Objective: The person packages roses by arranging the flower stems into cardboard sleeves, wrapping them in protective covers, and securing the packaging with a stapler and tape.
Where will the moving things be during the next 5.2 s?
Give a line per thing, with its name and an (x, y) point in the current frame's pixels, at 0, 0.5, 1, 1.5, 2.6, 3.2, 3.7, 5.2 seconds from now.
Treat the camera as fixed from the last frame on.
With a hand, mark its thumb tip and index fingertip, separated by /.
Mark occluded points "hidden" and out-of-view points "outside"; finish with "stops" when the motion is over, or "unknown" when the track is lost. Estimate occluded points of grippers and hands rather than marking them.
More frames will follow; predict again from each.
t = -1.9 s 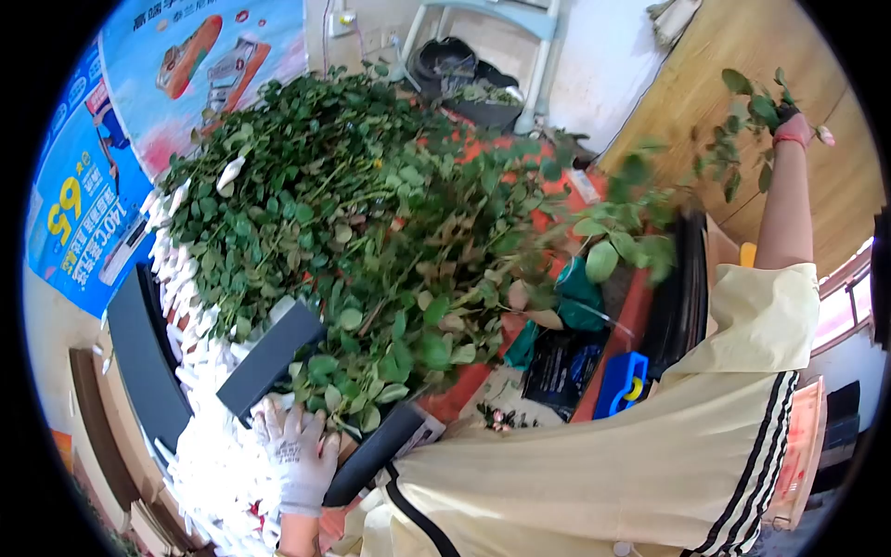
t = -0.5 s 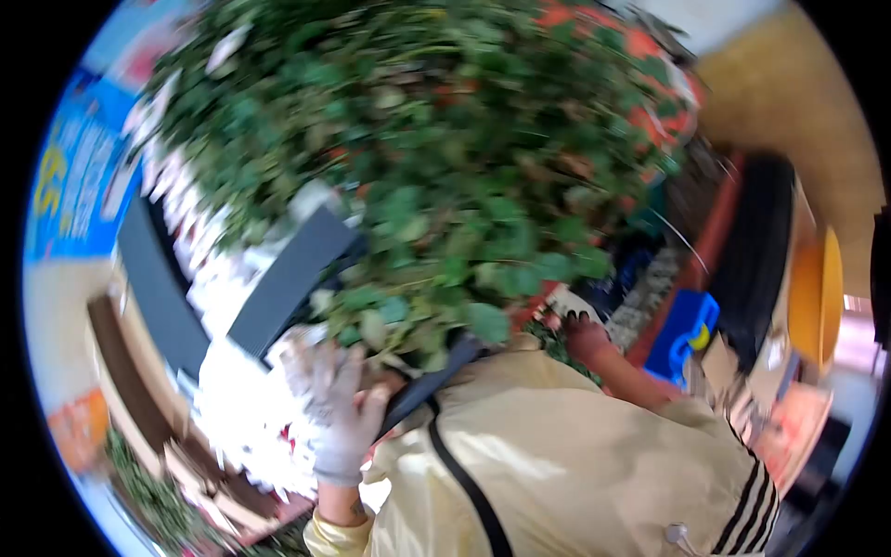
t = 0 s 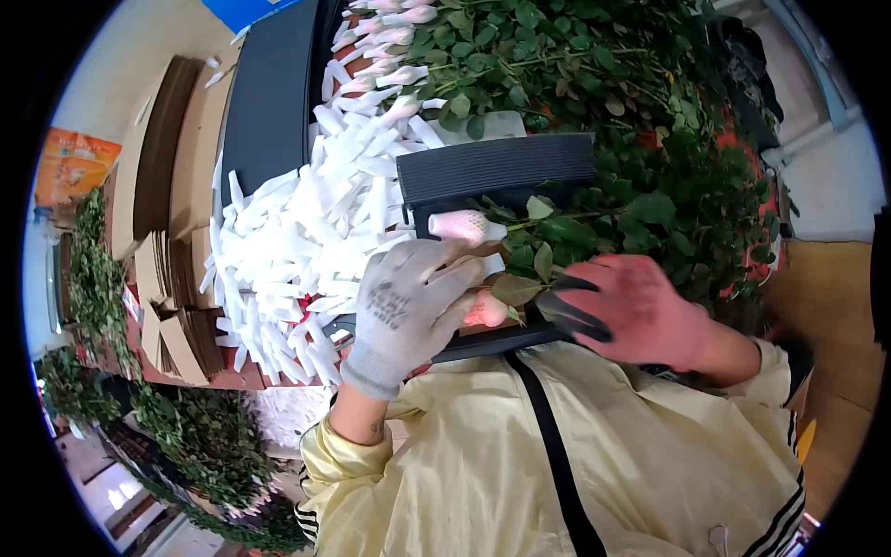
pink rose with leafy stem: (486, 309) (486, 309) (506, 273) (463, 284) (476, 300) stops
pink rose with leafy stem: (487, 266) (481, 264) (483, 290) (485, 316) (480, 321) (470, 325) (469, 326) hidden
pink rose with leafy stem: (468, 226) (468, 226) (468, 226) (468, 226) (468, 226) (468, 226) (468, 226) (459, 270)
white mesh bud sleeve: (484, 266) (482, 265) (482, 292) (483, 319) (474, 325) (404, 312) hidden hidden
white mesh bud sleeve: (462, 226) (462, 226) (462, 226) (462, 226) (462, 226) (462, 226) (462, 226) (454, 271)
left hand: (460, 296)/(467, 264) (461, 284)/(463, 255) (464, 304)/(463, 277) (454, 337)/(465, 317) (448, 329)/(443, 321) (367, 327)/(367, 319) (501, 380)/(503, 350) (481, 347)/(479, 312)
right hand: (577, 333)/(561, 295) (555, 321)/(539, 291) (576, 290)/(558, 252) (526, 278)/(499, 276) (532, 329)/(513, 293) (530, 327)/(513, 299) (518, 325)/(532, 325) (505, 278)/(491, 237)

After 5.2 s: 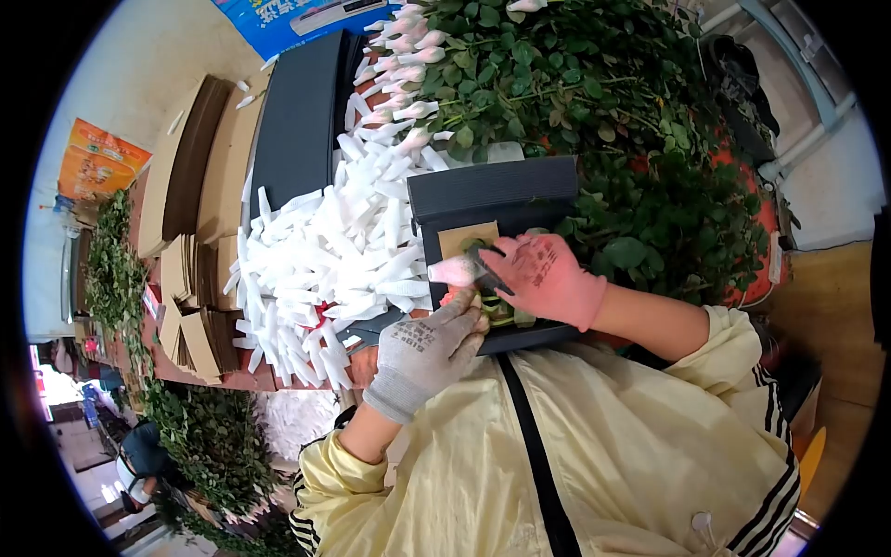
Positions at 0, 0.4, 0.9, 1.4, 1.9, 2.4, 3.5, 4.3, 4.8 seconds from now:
pink rose with leafy stem: (457, 270) (462, 272) (468, 275) (472, 271) (472, 275) (467, 272) (493, 265) stops
left hand: (476, 341)/(475, 310) (470, 332)/(476, 307) (446, 283)/(438, 273) (408, 285)/(404, 280) (493, 352)/(490, 310) (510, 352)/(495, 305) (462, 274)/(468, 243) (462, 280)/(473, 270) (432, 268)/(435, 232)
right hand: (499, 282)/(486, 245) (511, 282)/(492, 264) (516, 278)/(489, 257) (512, 279)/(492, 255) (518, 271)/(491, 250) (515, 279)/(495, 250) (532, 283)/(516, 249) stops

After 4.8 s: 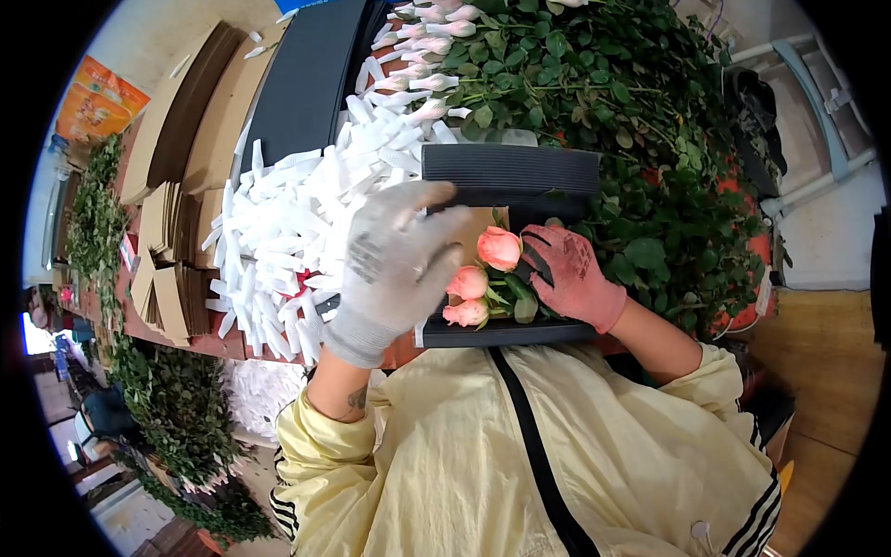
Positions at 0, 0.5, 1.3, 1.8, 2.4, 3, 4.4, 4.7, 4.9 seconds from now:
pink rose with leafy stem: (498, 248) (501, 254) (500, 254) (499, 253) (494, 246) (495, 248) (659, 148) hidden hidden
left hand: (443, 245)/(455, 206) (478, 261)/(498, 247) (467, 260)/(489, 239) (474, 260)/(490, 242) (445, 231)/(444, 215) (446, 247)/(441, 240) (502, 334)/(492, 285) stops
right hand: (530, 278)/(522, 238) (527, 280)/(517, 242) (529, 279)/(518, 243) (531, 280)/(521, 243) (530, 276)/(520, 241) (530, 278)/(521, 242) (658, 206)/(669, 149) unknown

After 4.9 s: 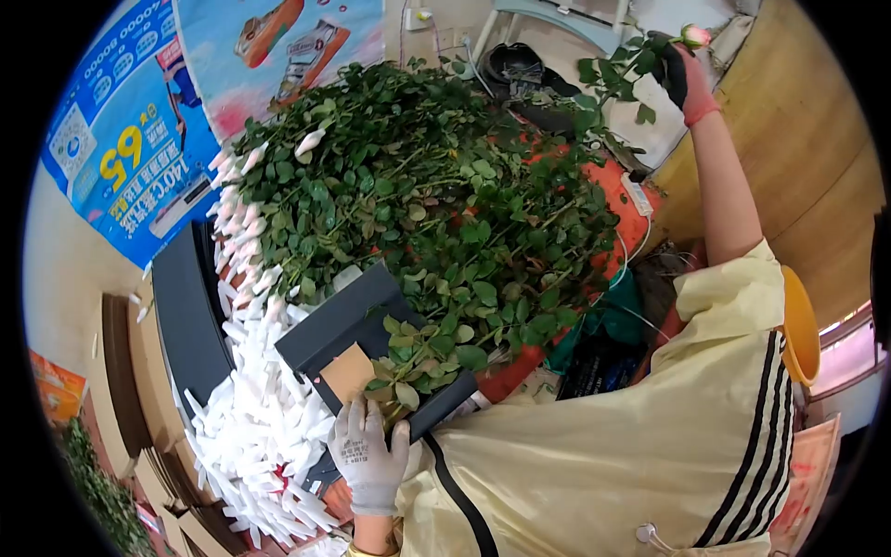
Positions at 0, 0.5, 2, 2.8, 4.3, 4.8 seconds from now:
pink rose with leafy stem: (661, 49) (798, 145) hidden hidden hidden hidden
pink rose with leafy stem: hidden hidden hidden (343, 46) (391, 307) (368, 305)
left hand: (402, 428)/(371, 405) (398, 427)/(371, 414) (402, 425)/(375, 415) (325, 436)/(277, 405) (373, 356)/(318, 292) (353, 344)/(320, 298)

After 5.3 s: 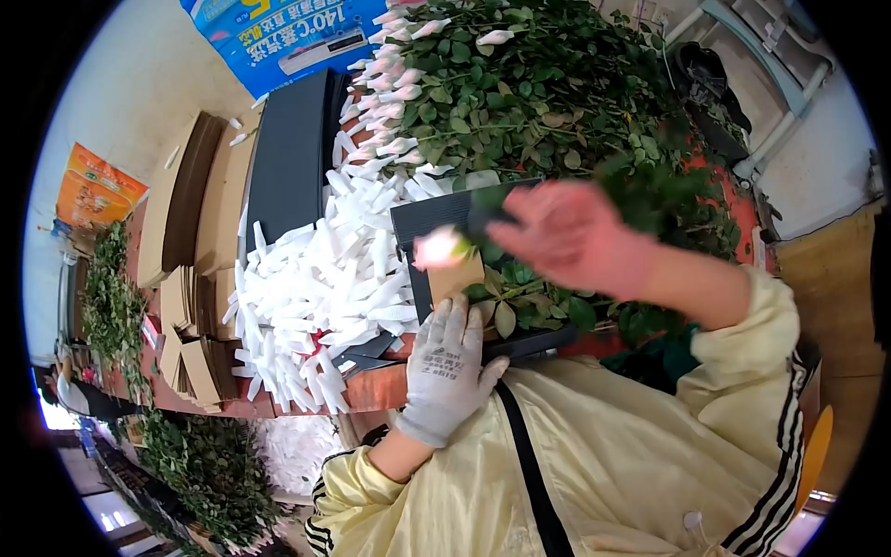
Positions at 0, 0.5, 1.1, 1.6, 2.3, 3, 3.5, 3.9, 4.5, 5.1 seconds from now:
pink rose with leafy stem: (441, 249) (450, 292) (460, 318) (457, 330) hidden hidden hidden hidden hidden hidden
rose with white mesh on its bud: (494, 38) (494, 38) hidden hidden (491, 40) outside (538, 57) outside (593, 10) (483, 100)
pink rose with leafy stem: (430, 28) (430, 28) (430, 28) (430, 28) (430, 28) (430, 28) (430, 28) (430, 28) (439, 34) (416, 57)
white mesh bud sleeve: (430, 28) (430, 28) (430, 28) (430, 28) (430, 28) (430, 28) (430, 28) (430, 28) (436, 35) (411, 59)
left hand: (500, 360)/(475, 311) (491, 364)/(476, 319) (452, 315)/(459, 292) (456, 322)/(460, 296) (458, 312)/(457, 298) (463, 300)/(462, 283) (460, 307)/(458, 288) stops
right hand: (534, 228)/(524, 213) (501, 289)/(483, 278) (503, 328)/(494, 310) (485, 339)/(492, 321) (507, 37)/(506, 36) outside (567, 54)/(560, 45) outside (468, 32)/(470, 38) (504, 48)/(497, 42)

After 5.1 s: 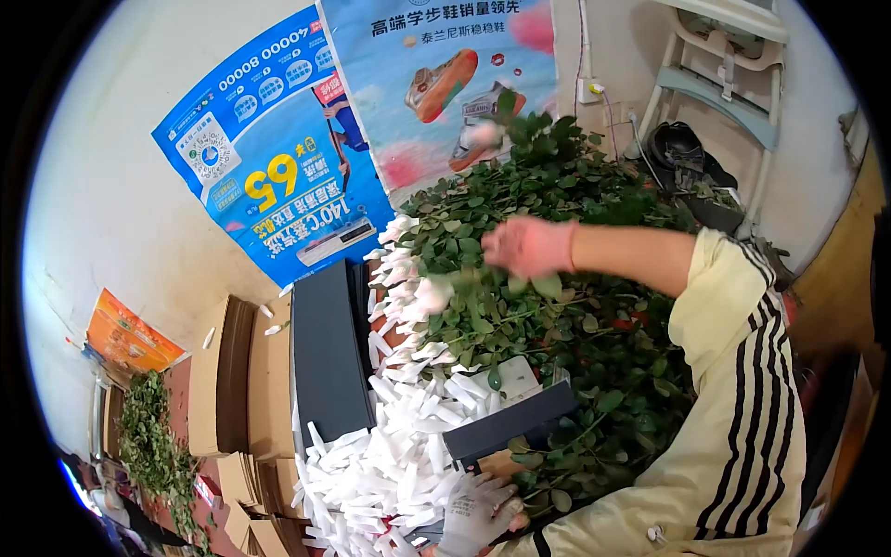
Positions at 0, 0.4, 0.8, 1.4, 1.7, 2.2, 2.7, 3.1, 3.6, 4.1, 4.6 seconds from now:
pink rose with leafy stem: (433, 295) (469, 443) (504, 480) (580, 456) (598, 494) (567, 481) (549, 501) (590, 479) (609, 504) (790, 146) (475, 470)
white mesh bud sleeve: (429, 298) (461, 449) (497, 496) hidden hidden hidden hidden hidden hidden hidden hidden
left hand: (520, 503)/(514, 485) (501, 506)/(441, 450) (489, 490)/(487, 466) (414, 479)/(377, 452) (600, 514)/(585, 476) (552, 523)/(538, 504) (537, 518)/(532, 514) (453, 478)/(420, 444) (604, 520)/(595, 499) (516, 518)/(495, 490) (566, 516)/(528, 488)
right hand: (508, 263)/(500, 254) (571, 361)/(542, 347) (587, 431)/(563, 408) (607, 421)/(591, 409) (610, 450)/(592, 442) (602, 456)/(584, 445) (586, 466)/(561, 459) (604, 455)/(588, 446) (609, 470)/(594, 451) (747, 194)/(742, 159) (550, 470)/(524, 463)

